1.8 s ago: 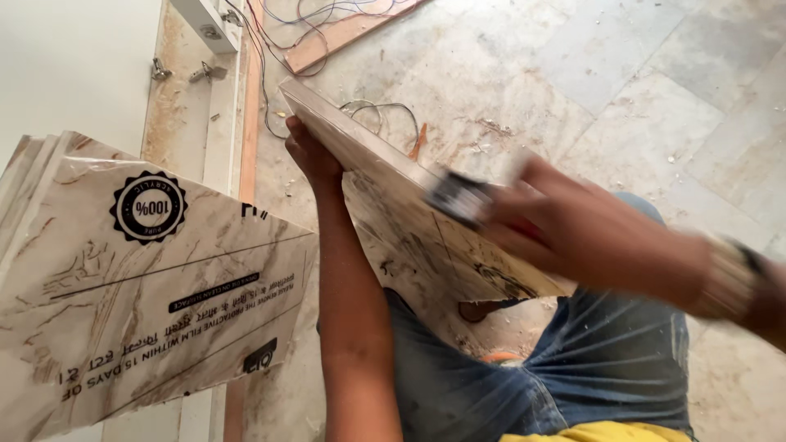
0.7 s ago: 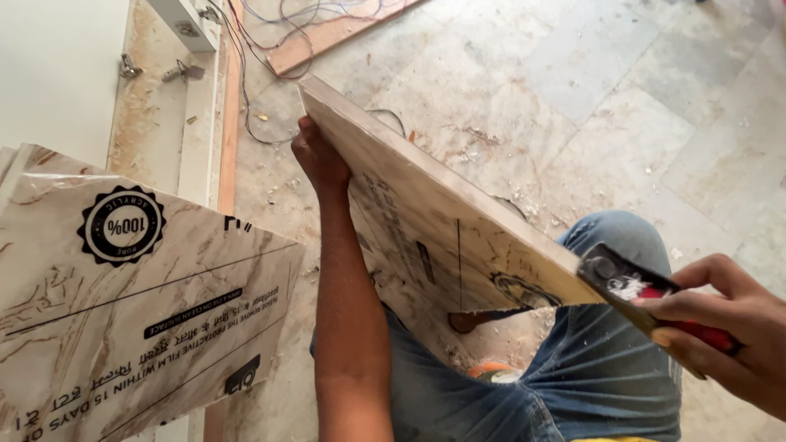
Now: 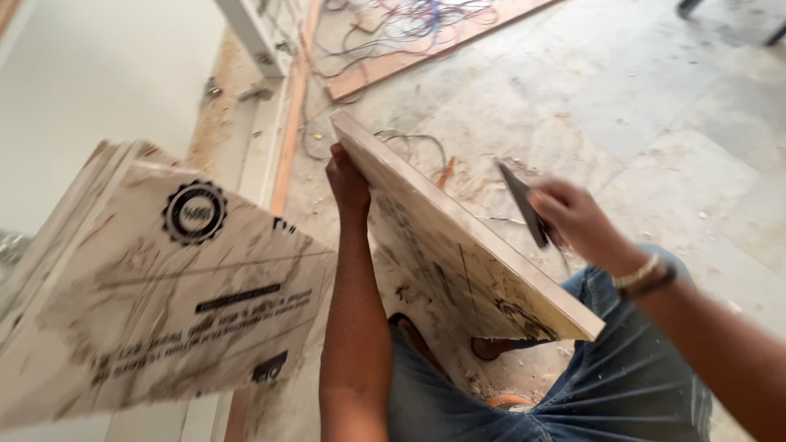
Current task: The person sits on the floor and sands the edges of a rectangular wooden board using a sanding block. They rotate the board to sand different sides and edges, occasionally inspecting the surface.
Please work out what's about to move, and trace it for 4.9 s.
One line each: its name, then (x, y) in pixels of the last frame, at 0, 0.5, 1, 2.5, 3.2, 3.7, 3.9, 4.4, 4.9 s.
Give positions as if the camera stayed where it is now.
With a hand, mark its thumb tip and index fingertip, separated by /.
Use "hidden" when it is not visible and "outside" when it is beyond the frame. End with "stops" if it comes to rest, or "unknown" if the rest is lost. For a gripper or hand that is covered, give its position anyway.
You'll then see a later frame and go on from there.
marble-patterned board with white back: (445, 264) (464, 246) (463, 248) (435, 261) (443, 270) (451, 258) (448, 275) (438, 269) (458, 253)
black and red hand plane (sanding tool): (526, 206) (528, 248) (543, 246) (475, 220) (390, 144) (519, 195) (527, 198) (540, 202) (536, 207)
left hand: (334, 147)/(361, 153) (552, 293)/(523, 237) (584, 323)/(550, 289) (532, 304)/(471, 286) (546, 308)/(470, 290) (570, 347)/(525, 308) (566, 363)/(522, 336) (528, 378)/(522, 357) (508, 298)/(480, 268)
right hand: (534, 200)/(527, 208) (535, 240)/(524, 244) (552, 235)/(541, 237) (479, 241)/(492, 241) (378, 138)/(381, 130) (521, 182)/(521, 178) (530, 195)/(530, 192) (543, 197)/(538, 193) (545, 197)/(533, 199)

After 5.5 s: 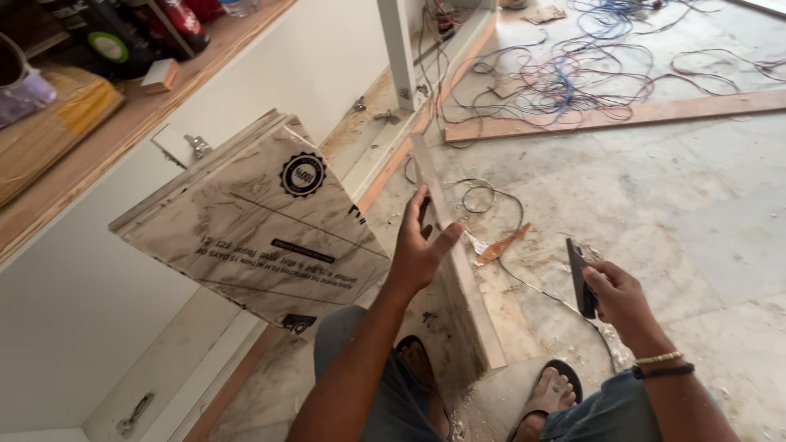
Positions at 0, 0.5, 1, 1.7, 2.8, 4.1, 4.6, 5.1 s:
marble-patterned board with white back: (454, 270) (463, 252) (456, 259) (442, 257) (425, 258) (423, 239) (431, 233) (418, 229)
black and red hand plane (sanding tool): (581, 279) (571, 273) (571, 269) (562, 271) (581, 282) hidden hidden hidden
left hand: (459, 227)/(422, 187) (441, 129)/(422, 112) (425, 113)/(413, 122) (466, 269)/(424, 217) (484, 371)/(434, 331) (455, 298)/(441, 287) (462, 296)/(451, 290) (437, 248)/(411, 219)
right hand: (589, 271)/(582, 270) (577, 265)/(571, 263) (577, 263)/(572, 263) (569, 264)/(564, 264) (584, 275)/(582, 274) (678, 344)/(678, 346) (657, 333)/(658, 336) (592, 243)/(587, 240)

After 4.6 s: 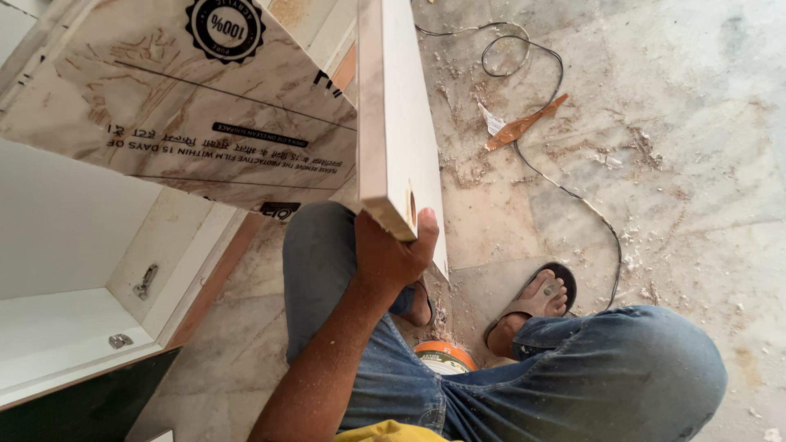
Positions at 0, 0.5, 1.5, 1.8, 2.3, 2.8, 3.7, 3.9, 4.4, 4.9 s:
marble-patterned board with white back: (399, 123) (382, 114) (393, 112) (362, 124) (372, 128) (363, 116) (382, 192) (395, 197) (501, 87) (627, 164)
left hand: (431, 212)/(422, 201) (407, 144)/(374, 100) (380, 156)/(351, 120) (388, 193)/(365, 163) (382, 185)/(359, 158) (395, 181)/(373, 153) (347, 194)/(354, 178) (368, 222)/(352, 183) (271, 157)/(297, 138) (442, 179)/(463, 198)
right hand: (683, 243)/(683, 245) (640, 134)/(635, 127) (448, 251)/(452, 263) (473, 228)/(472, 236) (456, 246)/(459, 257) (482, 231)/(488, 241) (485, 235)/(470, 237) (487, 227)/(471, 232) (730, 210)/(752, 145) (661, 335)/(743, 324)

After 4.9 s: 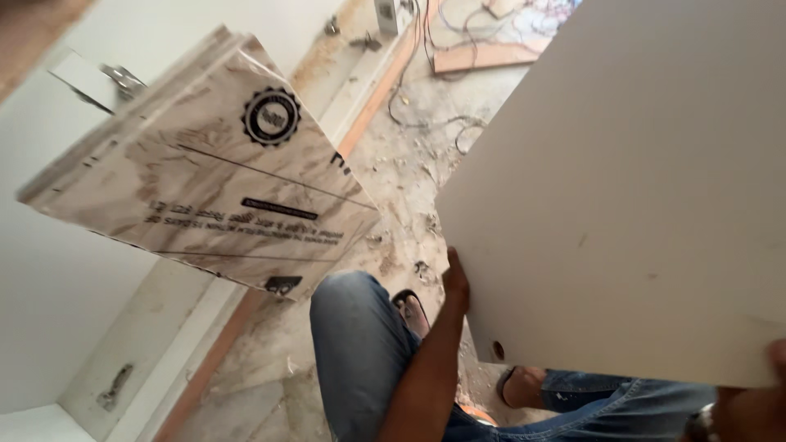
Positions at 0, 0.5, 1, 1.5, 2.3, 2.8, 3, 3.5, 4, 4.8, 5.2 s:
marble-patterned board with white back: (626, 215) (559, 228) (538, 227) (514, 248) (606, 250) (571, 270) (567, 274) (530, 252) (527, 259) (526, 263) (534, 266)
thin strip of protective film: hidden (580, 151) (580, 151) (580, 151) hidden hidden hidden (628, 328) (612, 333) (608, 333) (617, 241)
left hand: (450, 246)/(465, 262) (438, 265)/(446, 292) (452, 195)/(438, 197) (519, 175)/(485, 122) (645, 285)/(593, 277) (650, 298)/(586, 287) (652, 281)/(590, 278) (652, 278)/(594, 277) (636, 265)/(588, 275) (628, 263)/(584, 269) (631, 304)/(589, 274)
right hand: (732, 346)/outside (586, 318)/(610, 310) (583, 313)/(591, 312) (549, 329)/(557, 317) (606, 406)/(622, 406) (758, 366)/(750, 365) (707, 434)/(703, 390) (679, 408)/(645, 367) (645, 403)/(618, 358) (631, 388)/(615, 355) (689, 226)/(679, 228)

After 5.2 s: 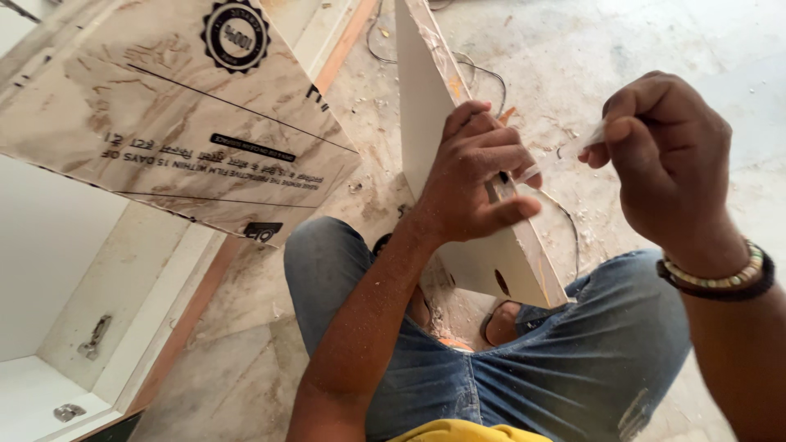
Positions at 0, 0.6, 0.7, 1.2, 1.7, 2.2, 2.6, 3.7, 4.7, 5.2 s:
marble-patterned board with white back: (467, 178) (469, 171) (478, 168) (485, 155) (488, 163) (483, 164) (470, 156) (459, 156) (457, 158) (458, 162)
thin strip of protective film: (555, 156) (474, 109) (455, 46) outside (400, 20) (442, 65) (435, 75) hidden hidden hidden
left hand: (549, 205)/(523, 187) (483, 92)/(495, 103) (469, 60)/(484, 62) outside outside (478, 19)/outside (472, 7)/(454, 6) outside (438, 7)/outside (471, 111)/(432, 64)
right hand: (616, 130)/(611, 136) (529, 205)/(504, 133) (532, 199)/(508, 131) (540, 192)/(517, 132) (548, 191)/(521, 137) (531, 202)/(516, 143) (469, 269)/(460, 175) (460, 274)/(450, 191) (462, 276)/(455, 198) (456, 273)/(450, 199)

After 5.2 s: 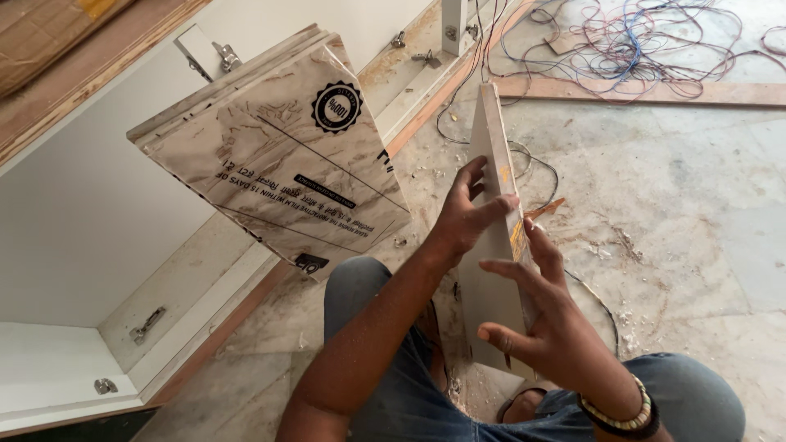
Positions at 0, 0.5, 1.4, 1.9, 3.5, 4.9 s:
marble-patterned board with white back: (494, 239) (489, 243) (482, 244) (469, 249) (499, 267) (527, 269)
left hand: (511, 200)/(485, 157) (511, 277)/(478, 213) (490, 283)/(480, 249) (513, 402)/(494, 341) (561, 393)/(513, 346) (577, 337)/(575, 329)
right hand: (477, 334)/(482, 269) (519, 283)/(516, 240) (523, 301)/(507, 250) (721, 322)/(676, 277) unknown

